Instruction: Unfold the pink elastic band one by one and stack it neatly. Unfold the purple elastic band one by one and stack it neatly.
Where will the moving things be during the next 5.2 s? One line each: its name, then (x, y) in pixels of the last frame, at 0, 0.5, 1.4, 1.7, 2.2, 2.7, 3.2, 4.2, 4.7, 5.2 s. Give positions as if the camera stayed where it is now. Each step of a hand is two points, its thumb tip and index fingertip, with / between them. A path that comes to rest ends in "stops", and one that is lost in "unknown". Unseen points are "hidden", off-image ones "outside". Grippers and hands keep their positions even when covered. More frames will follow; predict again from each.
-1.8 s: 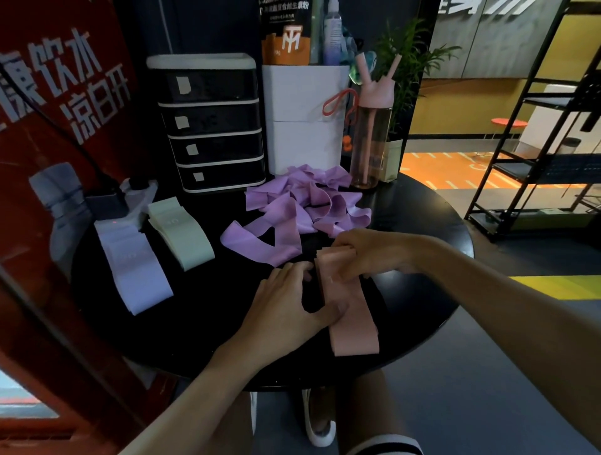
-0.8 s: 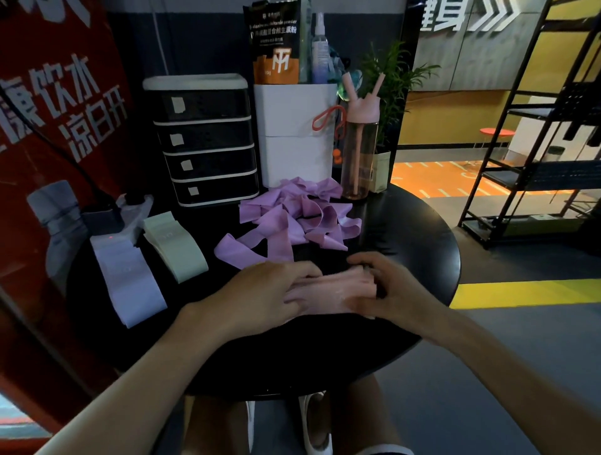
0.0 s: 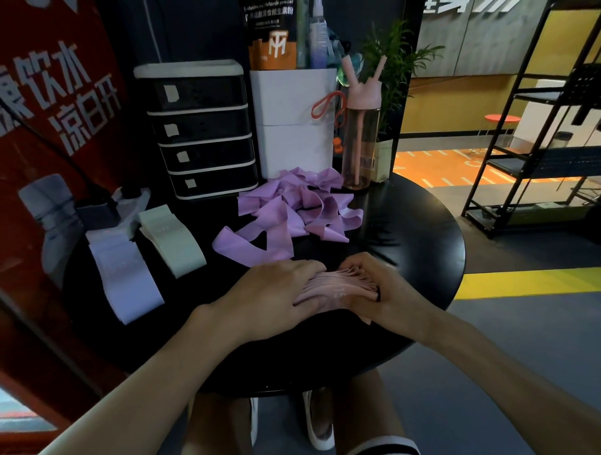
stack of pink elastic bands: (336, 289) (334, 290) (280, 256) (252, 250) (203, 170) (196, 202) (198, 213) stops
left hand: (327, 298)/(328, 269) (321, 295)/(321, 278) (295, 230)/(296, 195) (272, 222)/(276, 199) (199, 134)/(198, 124) (189, 179)/(189, 175) (195, 200)/(192, 192) (221, 193)/(226, 192) (275, 270)/(274, 256) (243, 236)/(249, 231)
right hand: (339, 298)/(339, 272) (347, 304)/(345, 278) (294, 244)/(312, 183) (273, 238)/(288, 178) (230, 202)/(239, 181) (214, 220)/(215, 205) (211, 228)/(216, 221) (255, 224)/(248, 224) (283, 266)/(280, 260) (286, 253)/(283, 248)

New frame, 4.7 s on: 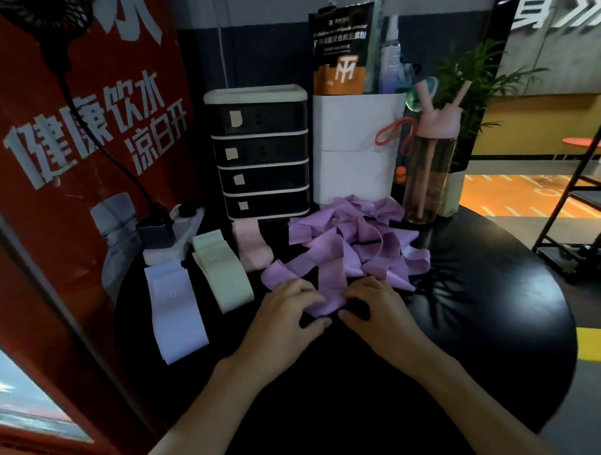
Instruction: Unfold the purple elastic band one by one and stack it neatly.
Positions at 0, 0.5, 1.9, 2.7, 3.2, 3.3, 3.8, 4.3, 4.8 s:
purple elastic band: (321, 286) (319, 289) (343, 296) (331, 296) (325, 265) (321, 258) (337, 273) (325, 322) (353, 330)
left hand: (329, 318)/(328, 301) (297, 277)/(305, 273) (300, 279)/(310, 274) (304, 276)/(316, 271) (295, 229)/(306, 211) (290, 204)/(303, 187) (302, 235)/(312, 211) (290, 310)/(307, 299) (320, 313)/(332, 318)
right hand: (339, 314)/(335, 305) (344, 301)/(342, 296) (382, 272)/(379, 276) (363, 278)/(353, 277) (369, 260)/(359, 254) (373, 249)/(361, 233) (387, 212)/(383, 219) (384, 301)/(370, 301) (396, 314)/(375, 305)

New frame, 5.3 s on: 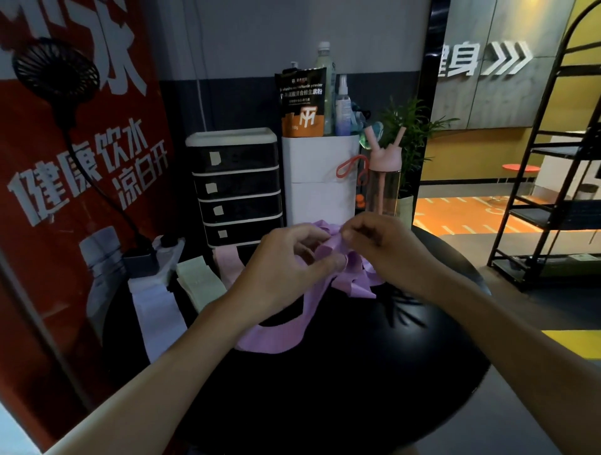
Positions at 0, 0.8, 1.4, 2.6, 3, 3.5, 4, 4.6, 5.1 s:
purple elastic band: (305, 314) (314, 251) (338, 311) (351, 340) stops
purple elastic band: (357, 281) (357, 281) (357, 281) (357, 281) (360, 274) (349, 276) (345, 277) (339, 271) (343, 278)
left hand: (340, 256)/(336, 246) (272, 183)/(277, 188) (250, 275)/(249, 264) (340, 298)/(339, 294) (345, 291)/(349, 290) (321, 285)/(328, 289) (333, 288)/(333, 289) (316, 260)/(320, 277) (327, 259)/(338, 257)
right hand: (346, 234)/(338, 243) (336, 279)/(323, 249) (418, 320)/(410, 311) (375, 310)/(376, 317) (375, 312)/(372, 319) (368, 263)/(366, 260) (350, 278)/(348, 275) (350, 263)/(347, 267) (346, 264)/(354, 253)

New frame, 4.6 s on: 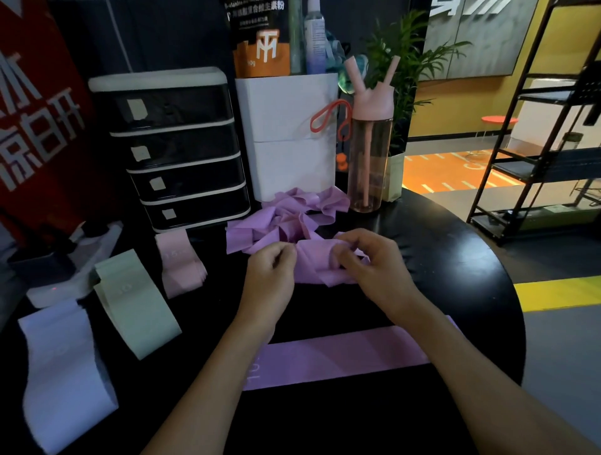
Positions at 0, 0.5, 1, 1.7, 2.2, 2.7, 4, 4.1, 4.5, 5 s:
purple elastic band: (319, 262) (326, 273) (317, 260) (291, 239) (284, 239) (302, 272) (272, 226) (270, 244) (309, 275) (328, 343)
left hand: (289, 246)/(295, 269) (303, 246)/(318, 243) (299, 238)/(305, 218) (255, 118)/(263, 107) (261, 79)/(265, 61) (264, 90)/(277, 98) (190, 124)/(177, 96) (175, 133)/(161, 111) (161, 220)/(143, 208) (210, 344)/(202, 335)
right hand: (334, 248)/(331, 254) (329, 251)/(339, 235) (327, 253)/(328, 253) (319, 238)/(319, 228) (289, 217)/(297, 182) (290, 163)/(268, 126) (309, 289)/(298, 248) (332, 306)/(316, 266) (426, 308)/(418, 263) (436, 303)/(446, 284)

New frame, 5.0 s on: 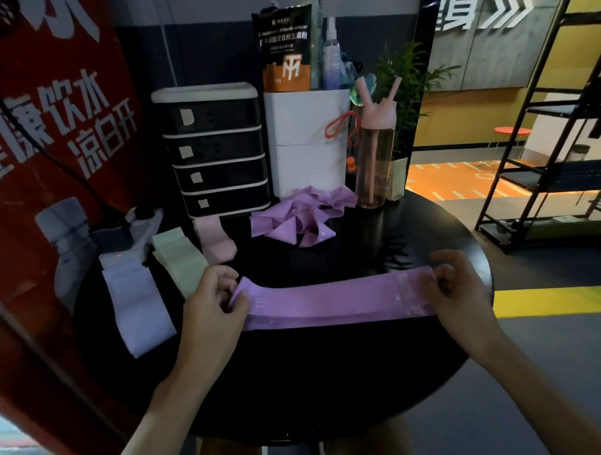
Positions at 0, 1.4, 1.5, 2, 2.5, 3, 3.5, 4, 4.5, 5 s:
purple elastic band: (333, 297) (337, 311) (336, 310) (341, 311) stops
purple elastic band: (315, 228) (315, 228) (315, 228) (319, 227) (323, 229) (315, 227) (329, 244) (351, 257) (349, 258) (341, 267)
left hand: (244, 294)/(241, 283) (284, 324)/(289, 325) (286, 319)/(290, 323) (321, 245)/(311, 247) (311, 226)/(313, 228) (307, 208)/(309, 208) (319, 237)/(313, 248) (340, 240)/(360, 230) (339, 247)/(345, 248) (301, 260)/(300, 265)
right hand: (420, 272)/(428, 258) (394, 298)/(393, 298) (373, 284)/(372, 282) (340, 281)/(340, 275) (341, 279)/(341, 271) (338, 244)/(333, 254) (329, 235)/(328, 229) (384, 240)/(356, 224) (398, 245)/(394, 226) (429, 253)/(428, 239)

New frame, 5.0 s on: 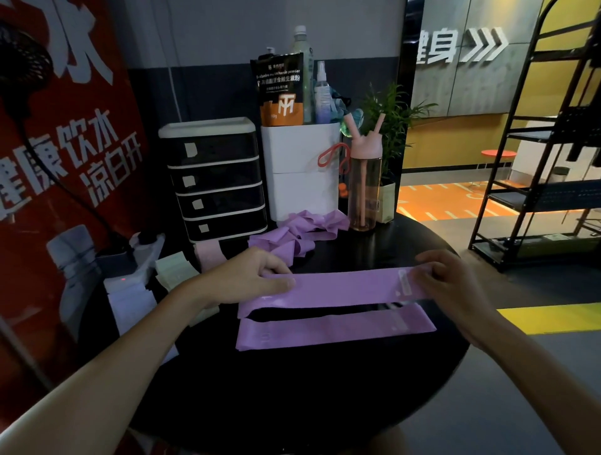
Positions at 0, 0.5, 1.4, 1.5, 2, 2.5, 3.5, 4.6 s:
purple elastic band: (333, 288) (334, 324) (339, 324) (339, 321) (340, 324) (333, 321) stops
purple elastic band: (275, 244) (275, 244) (275, 244) (275, 244) (275, 244) (275, 244) (290, 244) (275, 227)
left hand: (296, 281)/(295, 286) (278, 316)/(280, 311) (285, 340)/(287, 328) (284, 336)/(287, 325) (283, 340)/(286, 328) (286, 260)/(286, 266) (277, 231)/(277, 237) (275, 159)/(282, 155)
right hand: (414, 273)/(412, 260) (410, 297)/(408, 287) (403, 326)/(397, 312) (404, 325)/(396, 310) (406, 329)/(404, 317) (325, 289)/(328, 288) (319, 296)/(324, 285) (296, 231)/(303, 212)

